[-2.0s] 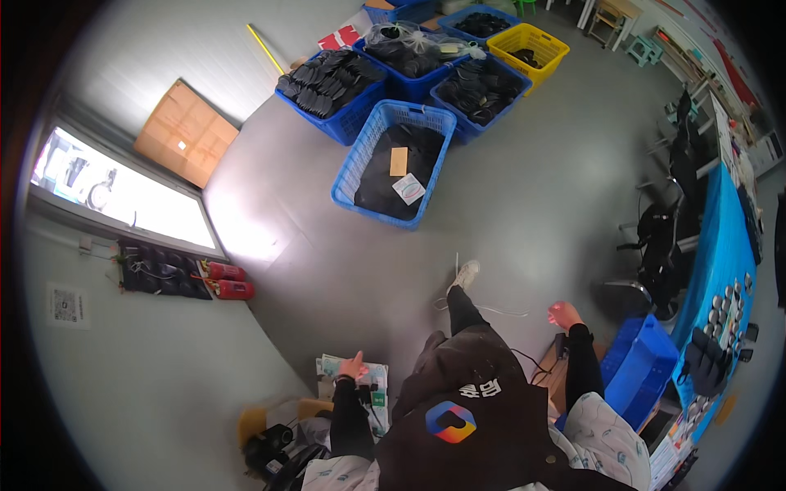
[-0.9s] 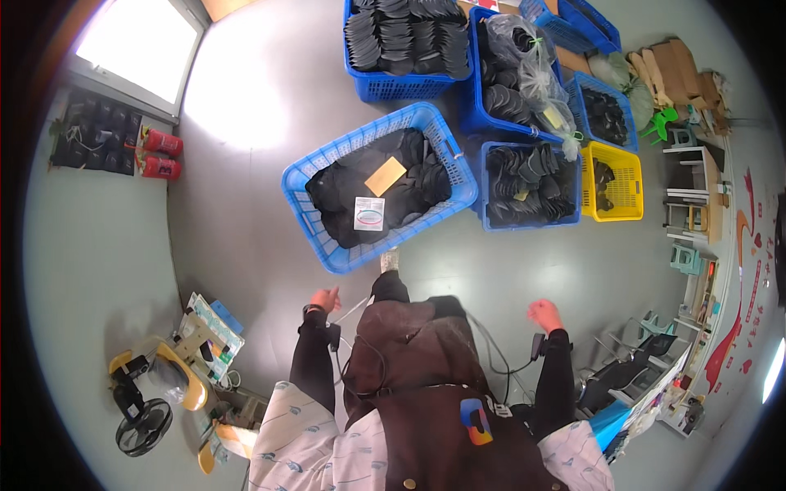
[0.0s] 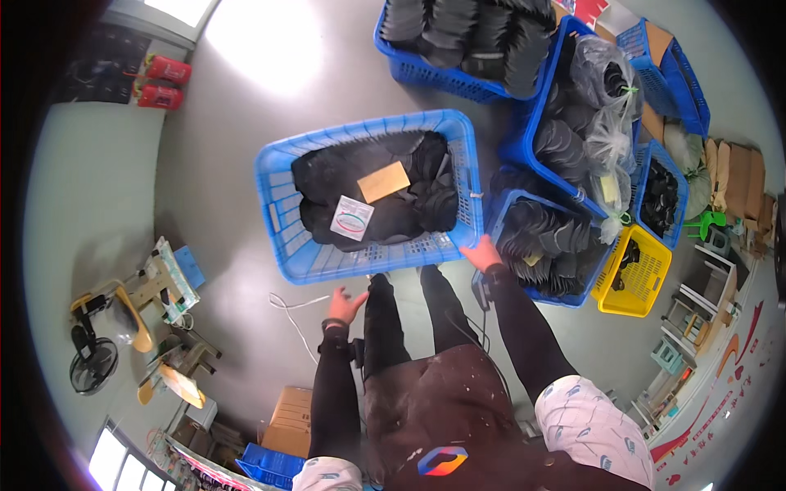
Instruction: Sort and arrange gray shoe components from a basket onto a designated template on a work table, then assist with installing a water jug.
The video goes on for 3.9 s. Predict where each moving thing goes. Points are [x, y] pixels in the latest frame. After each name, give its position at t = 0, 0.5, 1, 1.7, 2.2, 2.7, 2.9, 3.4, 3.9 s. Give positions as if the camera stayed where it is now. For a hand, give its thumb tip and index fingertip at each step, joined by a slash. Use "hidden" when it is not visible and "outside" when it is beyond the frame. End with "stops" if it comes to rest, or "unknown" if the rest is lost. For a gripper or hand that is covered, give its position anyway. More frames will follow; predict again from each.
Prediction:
gray oval shoe piece: hidden hidden hidden [432, 217] [546, 338] [578, 433] [581, 448] hidden hidden
left hand: [368, 296]/[341, 287] [397, 248]/[379, 235] [377, 252]/[370, 250] [377, 247]/[375, 248] [545, 332]/[541, 320] [484, 318]/[485, 311] [498, 344]/[487, 336] [624, 332]/[621, 328] [659, 314]/[655, 312]
right hand: [461, 247]/[481, 239] [420, 215]/[457, 203] [434, 206]/[443, 206] [454, 221]/[454, 221] [566, 345]/[560, 330] [578, 443]/[577, 442] [581, 455]/[583, 454] [572, 437]/[570, 438] [616, 413]/[615, 413]

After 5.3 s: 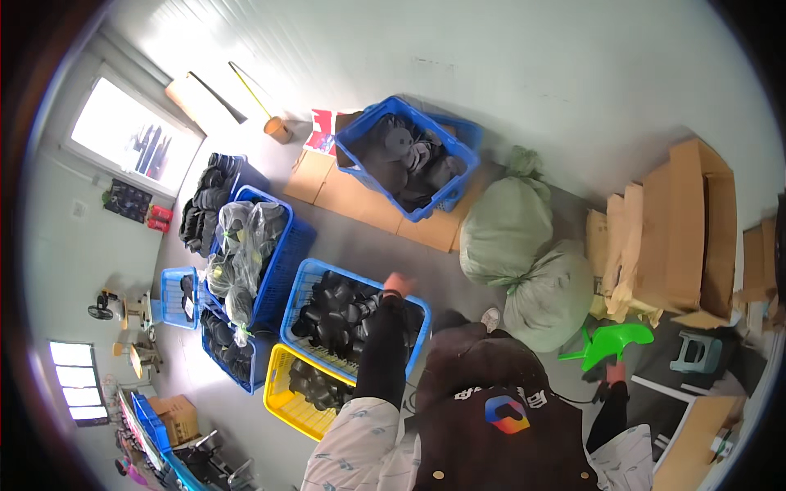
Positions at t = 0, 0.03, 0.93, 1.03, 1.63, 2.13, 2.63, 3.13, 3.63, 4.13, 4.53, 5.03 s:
gray oval shoe piece: hidden hidden [572, 231] [554, 215] [455, 140] [482, 169] [488, 173] [485, 171] [484, 169] [471, 167] [452, 165] [454, 162]
gray oval shoe piece: hidden hidden [382, 182] [372, 168] [449, 140] [474, 165] [479, 164] hidden hidden hidden hidden hidden
left hand: [415, 281]/[405, 283] [414, 271]/[403, 274] [396, 193]/[391, 192] [387, 187]/[381, 186] [435, 167]/[427, 141] [438, 163]/[450, 153] [420, 159]/[444, 142] [447, 163]/[447, 144] [443, 166]/[448, 156] [421, 164]/[434, 154] [404, 173]/[415, 156] [418, 178]/[419, 172]
right hand: [603, 371]/[607, 367] [606, 356]/[610, 353] [578, 226]/[585, 229] [560, 208]/[567, 213] [477, 126]/[470, 118] [504, 168]/[492, 151] [532, 178]/[513, 160] [508, 172]/[497, 158] [508, 170]/[503, 156] [501, 171]/[499, 154] [489, 172]/[481, 166] [494, 165]/[488, 155]

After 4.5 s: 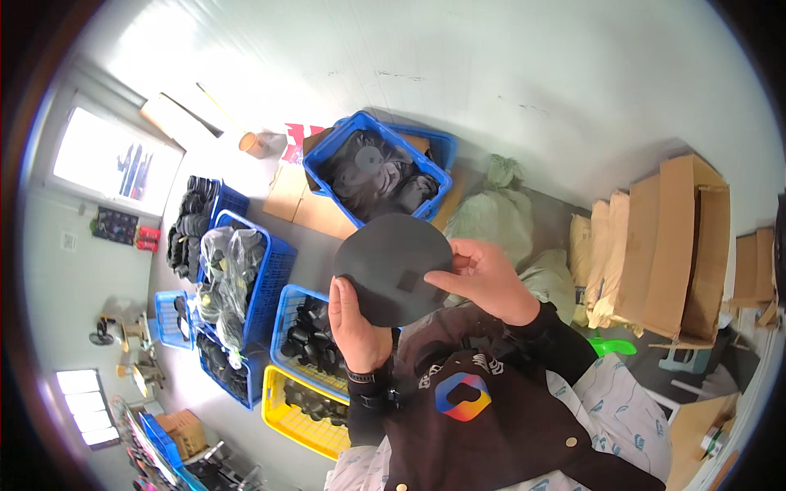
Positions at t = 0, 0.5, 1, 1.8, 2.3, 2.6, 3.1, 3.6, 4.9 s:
gray oval shoe piece: [393, 270] [395, 265] [390, 265] [393, 265] [419, 258] [421, 257] [446, 343] [421, 296] [419, 267]
gray oval shoe piece: hidden hidden hidden hidden hidden hidden [446, 343] [421, 296] [419, 269]
left hand: [342, 285]/[354, 261] [358, 283]/[361, 273] [352, 288]/[353, 277] [333, 292]/[342, 281] [377, 301]/[369, 289] [379, 302]/[369, 291] [380, 365]/[380, 352] [379, 320]/[346, 291] [371, 292]/[345, 273]
right hand: [433, 278]/[428, 263] [438, 273]/[435, 252] [436, 277]/[445, 270] [445, 266]/[441, 260] [478, 261]/[478, 252] [479, 259]/[478, 251] [522, 288]/[507, 296] [487, 294]/[480, 279] [463, 262]/[472, 219]

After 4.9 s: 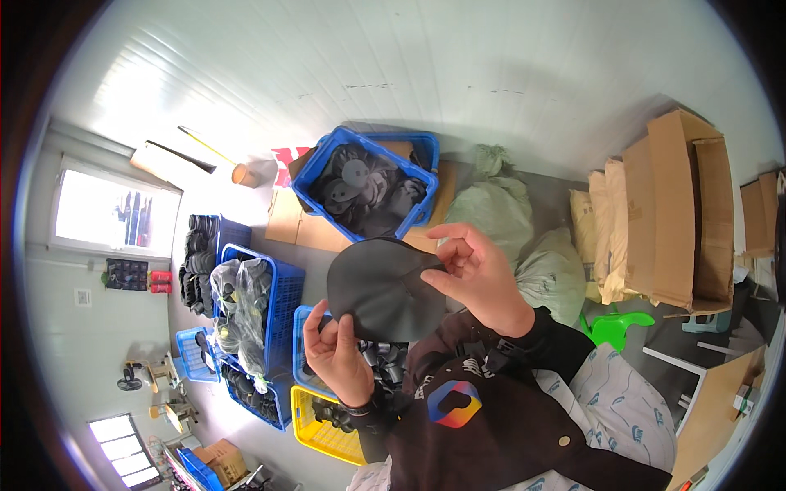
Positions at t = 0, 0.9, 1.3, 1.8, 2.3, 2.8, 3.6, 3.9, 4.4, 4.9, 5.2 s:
gray oval shoe piece: [386, 290] [403, 282] [409, 279] [393, 286] [425, 293] [441, 294] [459, 265] [446, 240] [388, 207] [365, 186] [362, 178]
gray oval shoe piece: [386, 292] [415, 274] [419, 273] [393, 286] [431, 294] [448, 297] [461, 269] [449, 244] [392, 211] [368, 191] [367, 183]
left hand: [347, 319]/[322, 303] [365, 322]/[335, 296] [366, 317]/[336, 291] [351, 317]/[330, 299] [391, 326]/[384, 313] [410, 326]/[406, 320] [424, 296]/[419, 296] [416, 266]/[413, 262] [365, 222]/[361, 218] [345, 205]/[345, 203] [341, 200]/[344, 194]
right hand: [425, 280]/[428, 235] [452, 270]/[459, 225] [452, 270]/[462, 226] [434, 274]/[439, 235] [462, 280]/[458, 251] [479, 282]/[472, 254] [495, 252]/[487, 231] [474, 228]/[471, 209] [408, 197]/[414, 189] [382, 175]/[389, 162] [380, 164]/[386, 155]

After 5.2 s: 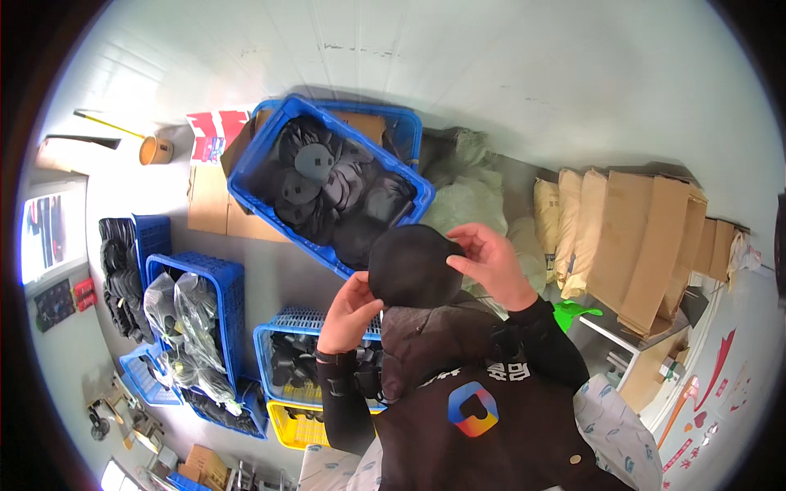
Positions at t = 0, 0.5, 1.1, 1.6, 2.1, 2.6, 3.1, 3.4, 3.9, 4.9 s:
gray oval shoe piece: [415, 266] [468, 319] [472, 324] [500, 283] [486, 279] [547, 277] [540, 255] [524, 261] [547, 292] outside
gray oval shoe piece: [415, 266] [460, 310] [456, 309] [491, 271] [480, 268] [385, 273] [371, 253] [356, 249] [356, 231] hidden
left hand: [381, 297]/[378, 279] [446, 290]/[444, 280] [424, 312]/[423, 294] [454, 321]/[453, 312] [446, 308]/[441, 308] [382, 298]/[394, 295] [365, 276]/[371, 260] [371, 288]/[369, 289] [370, 309]/[361, 296] outside
right hand: [453, 257]/[453, 233] [495, 303]/[489, 277] [510, 301]/[502, 296] [544, 263]/[536, 264] [536, 258]/[532, 255] [560, 275]/[564, 280] [569, 282]/[562, 255] [541, 268]/[539, 251] [561, 293]/[558, 283] outside

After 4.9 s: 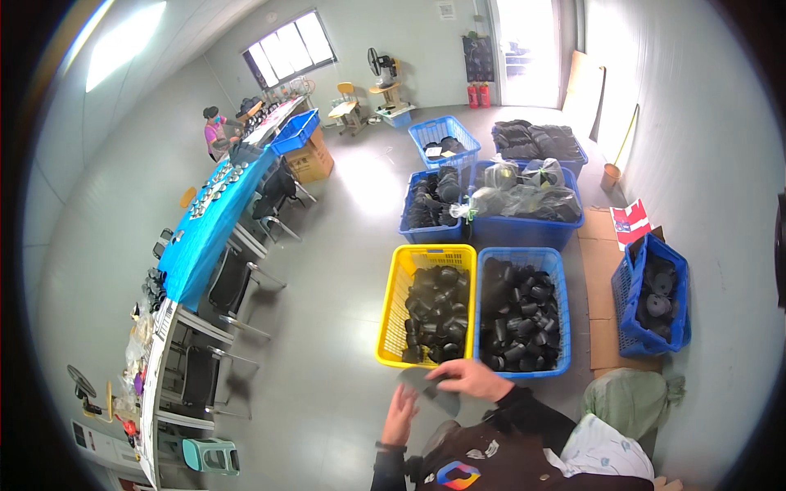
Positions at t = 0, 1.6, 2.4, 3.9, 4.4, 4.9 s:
gray oval shoe piece: [430, 389] [391, 167] [415, 131] [432, 136] [433, 140] [433, 127]
stack of black fabric pieces: hidden [449, 146] [449, 146] [448, 150] [449, 152] [437, 134]
left hand: [410, 399]/[403, 384] [324, 164]/[325, 166] [387, 131]/[387, 131] [447, 150]/[448, 142] [456, 153]/[456, 151] [436, 125]/[438, 128]
right hand: [444, 383]/[433, 371] [393, 164]/[398, 165] [416, 128]/[419, 132] [431, 134]/[432, 137] [432, 138]/[432, 140] [432, 125]/[432, 127]

